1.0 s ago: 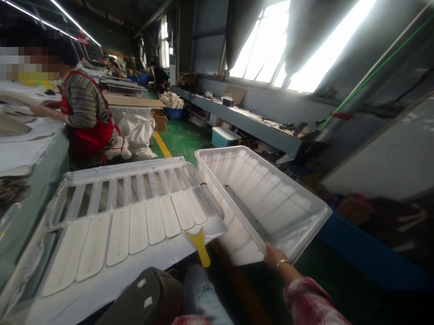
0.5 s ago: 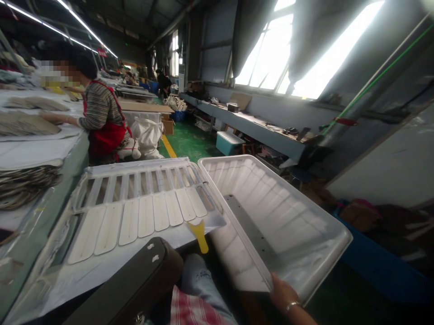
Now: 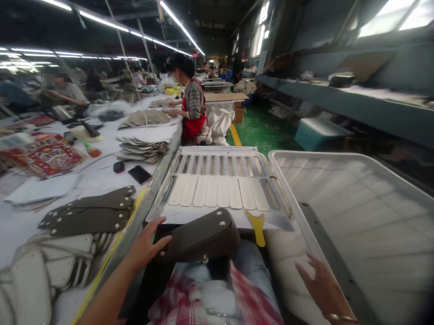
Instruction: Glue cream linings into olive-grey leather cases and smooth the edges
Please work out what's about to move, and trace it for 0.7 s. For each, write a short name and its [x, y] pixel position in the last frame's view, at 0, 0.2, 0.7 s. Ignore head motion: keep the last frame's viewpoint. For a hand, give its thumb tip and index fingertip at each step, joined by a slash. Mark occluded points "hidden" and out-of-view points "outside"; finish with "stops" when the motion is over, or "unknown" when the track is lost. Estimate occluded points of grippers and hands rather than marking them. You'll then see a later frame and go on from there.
left hand: [167, 236]/[163, 220] [180, 257]/[177, 226] [185, 258]/[184, 219]
right hand: [299, 267]/[304, 257] [238, 220]/[237, 210] [234, 219]/[226, 229]

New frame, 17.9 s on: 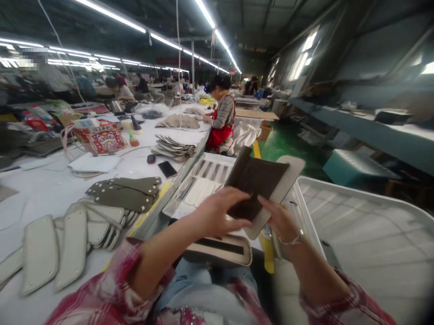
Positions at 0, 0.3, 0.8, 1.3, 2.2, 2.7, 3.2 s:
olive-grey leather case: [217, 250] [217, 250] [205, 252] [201, 251] [215, 244] [215, 243] [217, 239]
olive insert with cream lining panel: [261, 190] [227, 215] [218, 229] [202, 238] [214, 238] [215, 242] [217, 239]
left hand: [247, 227]/[245, 197] [209, 221]/[211, 209] [189, 226]/[190, 215] [180, 235]/[181, 231] [181, 238]/[189, 240] [181, 236]/[189, 240] [185, 237]/[188, 243]

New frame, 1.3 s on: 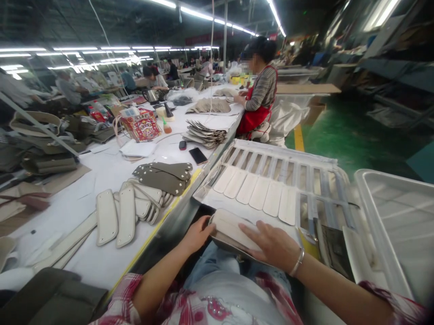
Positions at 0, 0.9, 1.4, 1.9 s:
olive-grey leather case: [236, 245] [253, 241] [250, 238] [254, 235]
olive insert with cream lining panel: [236, 230] [250, 233] [250, 236] [253, 234]
left hand: [213, 223]/[213, 218] [214, 226]/[221, 229] stops
right hand: [251, 250]/[240, 225] [248, 242]/[238, 216] [290, 257]/[280, 248] [289, 245]/[281, 242]

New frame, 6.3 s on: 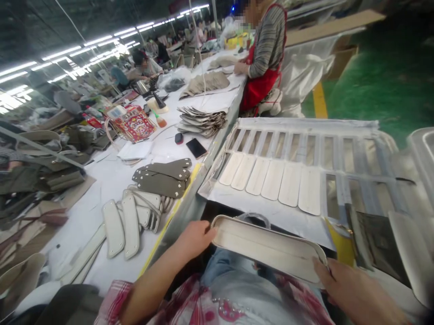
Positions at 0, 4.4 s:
olive-grey leather case: [267, 252] [273, 245]
left hand: [216, 226]/[208, 238] [224, 224]/[217, 229]

